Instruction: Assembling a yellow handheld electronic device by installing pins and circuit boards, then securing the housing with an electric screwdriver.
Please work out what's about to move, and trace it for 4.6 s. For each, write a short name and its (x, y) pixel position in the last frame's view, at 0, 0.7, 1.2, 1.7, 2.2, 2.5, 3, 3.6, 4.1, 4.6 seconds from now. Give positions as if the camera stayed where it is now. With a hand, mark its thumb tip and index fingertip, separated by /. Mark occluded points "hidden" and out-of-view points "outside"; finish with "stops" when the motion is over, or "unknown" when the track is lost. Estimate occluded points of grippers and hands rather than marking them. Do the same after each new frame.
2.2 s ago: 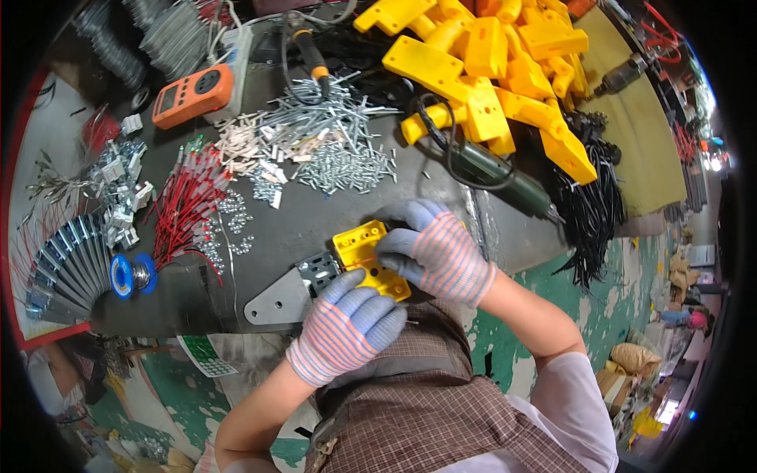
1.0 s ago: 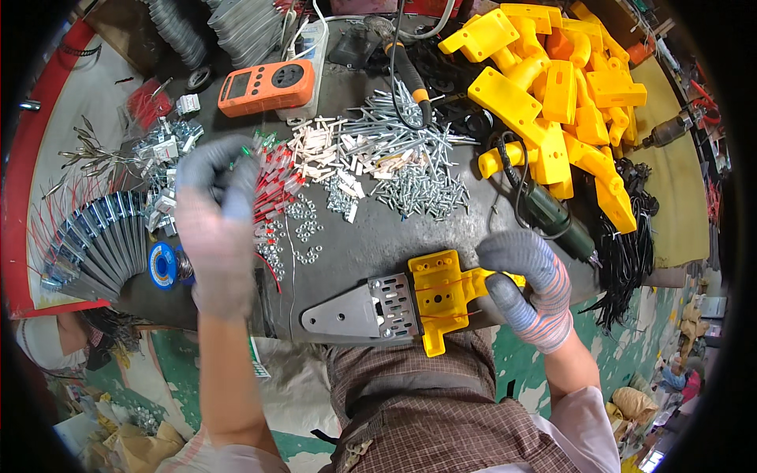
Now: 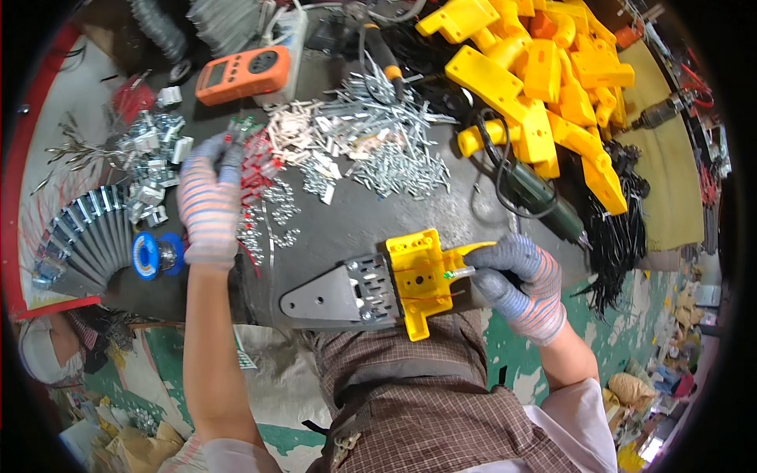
yellow handle housing with metal plate: (406, 284) (406, 282) (419, 305) (422, 304) (417, 282) (407, 281) (427, 276) (418, 305) (422, 313) (427, 316)
green indicator light with wires: (461, 273) (416, 272) hidden hidden hidden (440, 252) (440, 252) (425, 321) (430, 325) (435, 329)
red indicator light with wires: hidden hidden hidden hidden hidden hidden (538, 219) (439, 303) (442, 348) (462, 354)
left hand: (238, 149)/(228, 140) (412, 310)/(388, 255) (440, 352)/(408, 289) (434, 348)/(413, 285) (402, 268)/(382, 227) (282, 172)/(273, 162) (419, 269)/(402, 231) (438, 352)/(401, 284) (439, 363)/(411, 290) (445, 359)/(418, 290)
right hand: (475, 280)/(466, 261) (426, 295)/(429, 273) (433, 327)/(437, 310) (427, 323)/(430, 306) (427, 255)/(432, 248) (435, 267)/(437, 234) (511, 232)/(508, 217) (446, 326)/(449, 303) (438, 331)/(445, 313) (448, 331)/(448, 313)

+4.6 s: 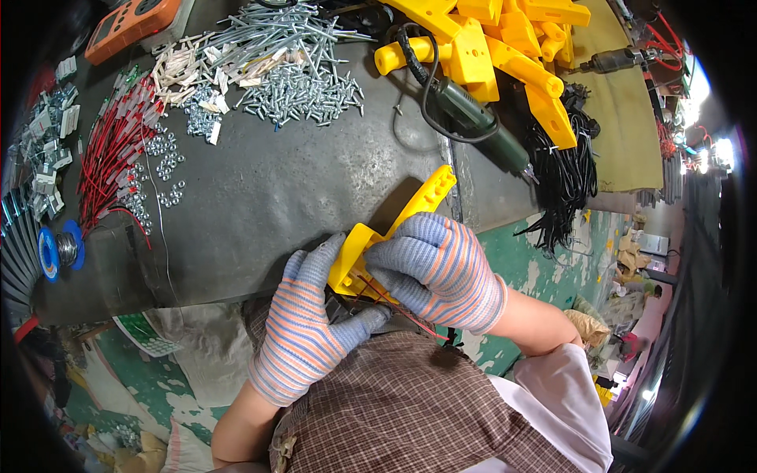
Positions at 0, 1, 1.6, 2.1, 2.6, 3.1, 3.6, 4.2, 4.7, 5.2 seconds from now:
yellow handle housing with metal plate: (350, 267) (303, 221) (368, 228) (374, 210) (381, 213) (381, 210) (386, 210) (373, 215) (356, 205) (325, 209)
green indicator light with wires: (364, 283) (310, 245) hidden hidden hidden hidden hidden hidden hidden hidden
red indicator light with wires: (402, 311) (339, 261) hidden hidden hidden hidden hidden hidden hidden (324, 171)
left hand: (383, 317)/(338, 236) (334, 272)/(292, 193) (364, 214)/(336, 172) (374, 191)/(348, 151) (371, 187)/(350, 153) (367, 185)/(351, 157) (367, 187)/(349, 154) (358, 191)/(340, 160) (345, 206)/(322, 184) (308, 225)/(303, 206)
right hand: (380, 283)/(377, 262) (331, 215)/(335, 171) (354, 179)/(358, 158) (358, 170)/(358, 154) (345, 175)/(346, 158) (368, 163)/(362, 149) (372, 160)/(368, 148) (365, 159)/(361, 148) (370, 139)/(378, 132) (349, 183)/(371, 165)

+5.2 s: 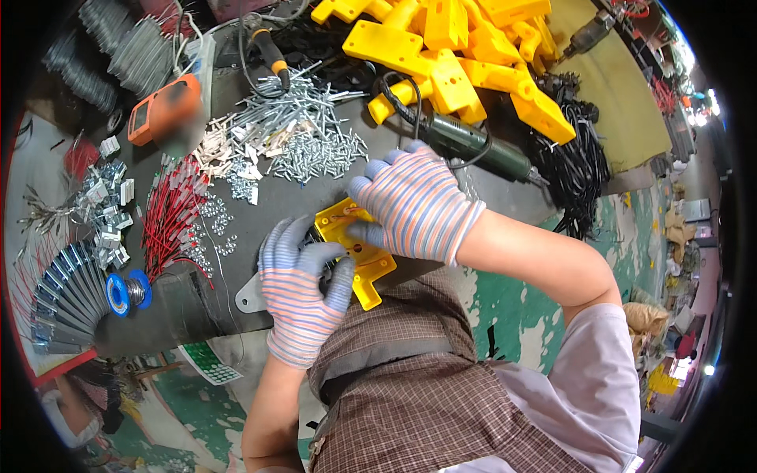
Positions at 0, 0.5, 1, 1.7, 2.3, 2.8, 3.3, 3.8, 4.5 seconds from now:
yellow handle housing with metal plate: (345, 246) (366, 251) (363, 255) (349, 250) (356, 251) (353, 250) (346, 250) (350, 250) (343, 263)
red indicator light with wires: (343, 216) (370, 210) (379, 202) (360, 205) (366, 205) (354, 211) (342, 218) (332, 194) (321, 225)
left hand: (336, 260)/(329, 246) (355, 221)/(354, 206) (359, 215)/(357, 202) (327, 223)/(325, 211) (351, 222)/(347, 207) (342, 227)/(338, 215) (313, 210)/(307, 200) (361, 265)/(359, 245) (317, 232)/(309, 228)
right hand: (363, 223)/(380, 205) (389, 208)/(401, 195) (494, 207)/(498, 206) (372, 210)/(372, 200) (366, 214)/(374, 201) (357, 218)/(363, 205) (358, 186)/(341, 180) (339, 202)/(336, 195) (338, 244)/(342, 232)

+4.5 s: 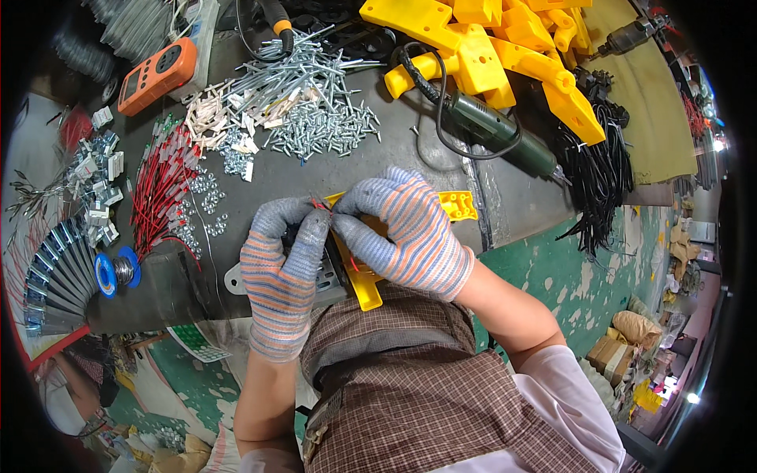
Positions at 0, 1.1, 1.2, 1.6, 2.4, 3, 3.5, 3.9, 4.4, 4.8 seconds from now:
yellow handle housing with metal plate: (345, 254) (345, 255) (345, 254) (345, 251) (361, 244) (356, 246) (356, 246) (363, 243) stops
red indicator light with wires: (324, 208) (332, 198) (331, 198) (334, 189) (394, 238) (388, 227) (383, 225) (385, 225) (386, 221) (395, 232)
left hand: (318, 216)/(310, 210) (325, 210)/(325, 201) (325, 206)/(325, 199) (325, 200)/(326, 192) (355, 217)/(343, 203) (349, 213)/(341, 205) (351, 208)/(344, 204) (356, 210)/(346, 201) (354, 212)/(344, 198) (363, 232)/(358, 207)
right hand: (342, 231)/(347, 217) (340, 231)/(343, 212) (340, 230)/(343, 213) (345, 230)/(347, 213) (374, 210)/(380, 184) (376, 207)/(372, 178) (372, 199)/(370, 165) (374, 198)/(373, 183) (377, 191)/(380, 170) (385, 217)/(373, 203)

